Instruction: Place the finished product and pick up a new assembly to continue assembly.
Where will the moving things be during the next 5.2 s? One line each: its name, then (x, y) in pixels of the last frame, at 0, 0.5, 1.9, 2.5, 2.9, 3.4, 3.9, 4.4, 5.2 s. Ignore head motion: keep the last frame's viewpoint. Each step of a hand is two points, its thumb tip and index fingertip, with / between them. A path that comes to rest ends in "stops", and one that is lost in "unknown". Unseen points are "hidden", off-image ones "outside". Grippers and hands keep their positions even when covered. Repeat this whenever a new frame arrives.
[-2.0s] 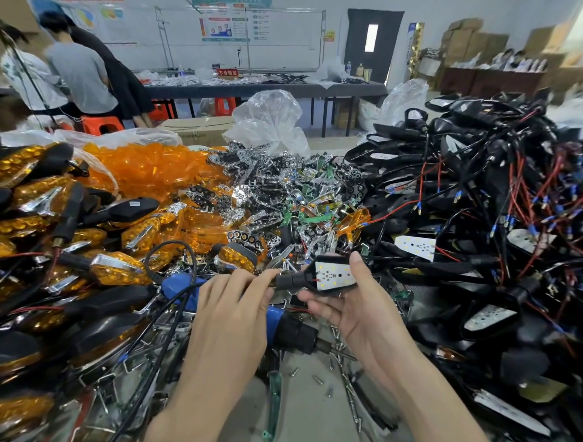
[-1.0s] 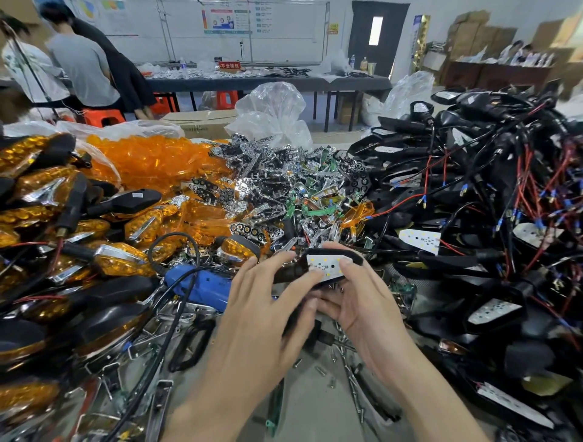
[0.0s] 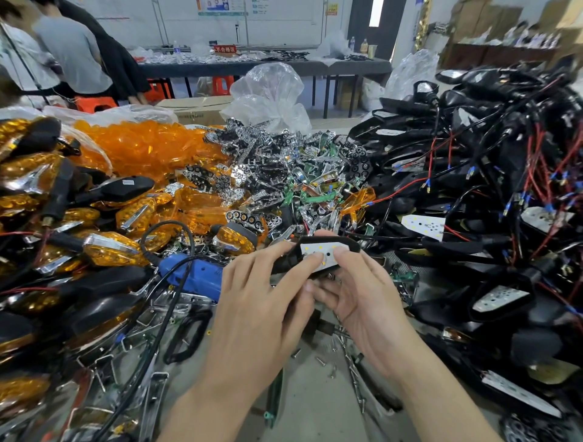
black turn signal housing with white LED board and wire: (319, 254) (322, 258) (335, 262) (332, 266) (334, 260) (334, 253) (332, 252) (340, 249) (339, 249)
chrome multi-hole reflector insert: (244, 219) (244, 219) (244, 219) (257, 227) (268, 233) (254, 239) (240, 259) (293, 294) (287, 252)
left hand: (303, 282)/(309, 251) (305, 285)/(316, 254) (278, 262)/(280, 228) (279, 251)/(278, 240) (261, 224)/(240, 194) (244, 245)/(247, 229) (236, 262)/(245, 245) (274, 287)/(290, 281) (271, 253)/(277, 227)
right hand: (330, 248)/(311, 237) (336, 252)/(315, 239) (341, 254)/(328, 251) (338, 257)/(326, 253) (339, 253)/(328, 246) (344, 242)/(328, 233) (344, 244)/(327, 234) (351, 241)/(339, 232) (345, 241)/(332, 229)

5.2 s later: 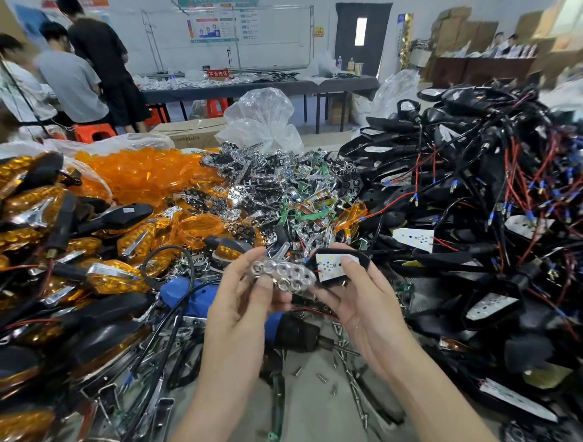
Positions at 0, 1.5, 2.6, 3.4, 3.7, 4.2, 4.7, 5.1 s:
black turn signal housing with white LED board and wire: (333, 267) (322, 271) (311, 278) (306, 276) (304, 277) (300, 281) stops
chrome multi-hole reflector insert: (283, 273) (308, 285) (316, 272) (310, 272) (308, 274) (305, 278) stops
left hand: (268, 275)/(272, 250) (294, 285)/(293, 272) (295, 280)/(294, 262) (287, 276)/(284, 265) (285, 277)/(281, 266) (280, 284)/(281, 276) stops
right hand: (339, 258)/(326, 248) (323, 270)/(309, 253) (326, 263)/(308, 246) (332, 263)/(315, 253) (332, 263)/(316, 250) (335, 269)/(312, 253) (337, 266)/(311, 255) (339, 264)/(309, 255)

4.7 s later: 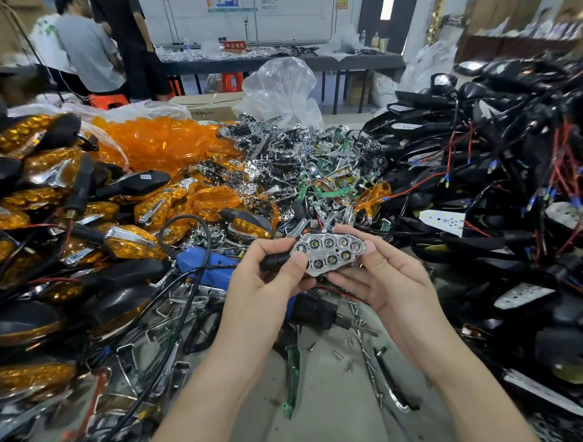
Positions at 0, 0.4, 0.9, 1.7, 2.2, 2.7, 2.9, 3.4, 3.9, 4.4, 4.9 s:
black turn signal housing with white LED board and wire: (323, 255) (323, 255) (320, 256) (318, 264) (322, 261) (323, 259) (323, 258) (348, 249) (358, 246) stops
chrome multi-hole reflector insert: (329, 252) (329, 252) (327, 253) (324, 251) (329, 251) (330, 255) (330, 254) (358, 245) (369, 243) stops
left hand: (301, 255)/(302, 247) (299, 255)/(301, 248) (292, 253)/(299, 250) (283, 245)/(296, 257) (290, 241)/(302, 248) (292, 248)/(304, 246) (293, 246)/(304, 245) (260, 238)/(273, 227) (273, 249)/(284, 256) stops
right hand: (363, 242)/(334, 229) (365, 240)/(333, 229) (364, 242)/(331, 230) (343, 236)/(320, 232) (357, 239)/(323, 227) (349, 247)/(326, 232) (347, 250)/(325, 234) (361, 245)/(354, 228) (366, 244)/(364, 222) stops

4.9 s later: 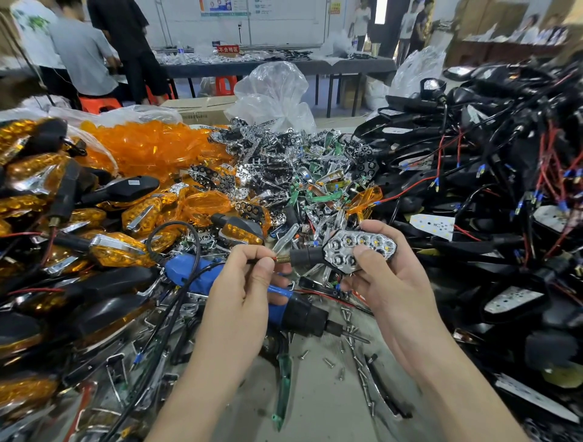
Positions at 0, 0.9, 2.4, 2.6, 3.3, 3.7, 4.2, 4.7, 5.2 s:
black turn signal housing with white LED board and wire: (349, 252) (345, 253) (325, 266) (325, 267) (351, 252) (345, 257) (329, 267) (338, 260) (330, 260)
chrome multi-hole reflector insert: (358, 250) (356, 250) (332, 263) (333, 264) (361, 250) (354, 254) (338, 260) (349, 256) (340, 257)
left hand: (263, 259)/(276, 265) (259, 256)/(276, 262) (300, 259)/(300, 264) (300, 259)/(303, 263) (256, 243)/(278, 257) (259, 252)/(278, 262) (253, 251)/(277, 253) (258, 248)/(274, 252) (306, 257)/(304, 243)
right hand: (354, 249)/(354, 227) (353, 251)/(352, 228) (325, 261)/(325, 246) (326, 262)/(324, 244) (347, 247)/(351, 231) (339, 251)/(344, 236) (336, 254)/(318, 255) (342, 249)/(331, 248) (333, 251)/(328, 241)

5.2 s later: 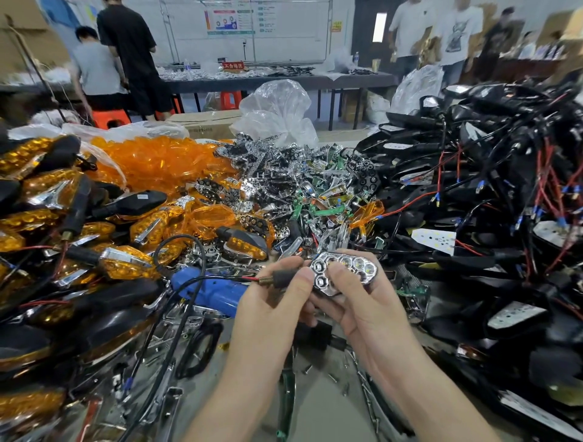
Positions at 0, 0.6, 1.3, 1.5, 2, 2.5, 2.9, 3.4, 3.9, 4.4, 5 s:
black turn signal housing with white LED board and wire: (332, 275) (332, 276) (325, 275) (320, 275) (319, 277) (315, 273) (318, 274) (317, 273) (318, 274) (320, 270) (315, 269)
chrome multi-hole reflector insert: (343, 272) (341, 273) (334, 273) (327, 273) (326, 276) (322, 272) (326, 273) (326, 272) (326, 272) (329, 270) (324, 269)
left hand: (309, 272)/(307, 258) (302, 272)/(303, 270) (316, 270)/(300, 263) (307, 269)/(295, 262) (309, 264)/(301, 267) (303, 269)/(298, 261) (306, 265)/(300, 260) (312, 266)/(302, 262) (305, 259)/(307, 265) (247, 256)/(282, 244) (240, 251)/(266, 230)
right hand: (336, 266)/(331, 256) (339, 263)/(330, 258) (325, 260)/(321, 256) (337, 254)/(314, 250) (335, 260)/(314, 254) (334, 257)/(312, 248) (329, 258)/(314, 247) (352, 252)/(320, 250) (349, 248)/(320, 249) (357, 248)/(328, 244) (352, 245)/(323, 243)

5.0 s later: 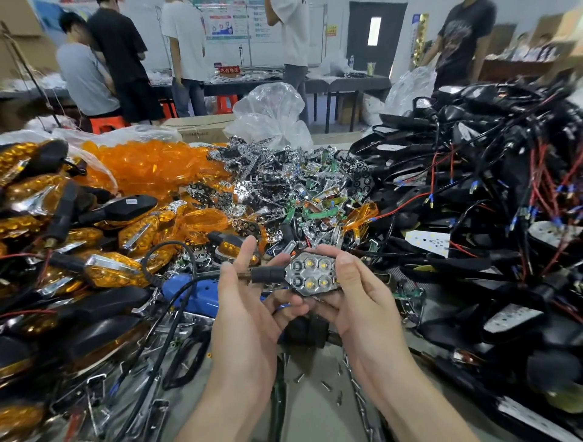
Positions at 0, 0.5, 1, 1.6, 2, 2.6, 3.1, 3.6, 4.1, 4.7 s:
chrome multi-hole reflector insert: (315, 274) (315, 275) (320, 273) (319, 278) (324, 277) (324, 278) (324, 279) (314, 286) (314, 283) (307, 283)
left hand: (229, 258)/(256, 235) (233, 267)/(264, 254) (261, 254)/(277, 246) (297, 275)/(292, 267) (311, 280)/(293, 271) (310, 285)/(293, 275) (307, 282)/(293, 271) (297, 270)/(301, 269) (297, 262)/(302, 275) (259, 245)/(283, 263)
right hand: (343, 249)/(314, 248) (339, 256)/(313, 250) (345, 254)/(319, 248) (342, 258)/(314, 255) (327, 271)/(315, 258) (329, 264)/(317, 256) (325, 267)/(315, 259) (311, 273)/(304, 265) (331, 268)/(305, 263) (327, 271)/(304, 262)

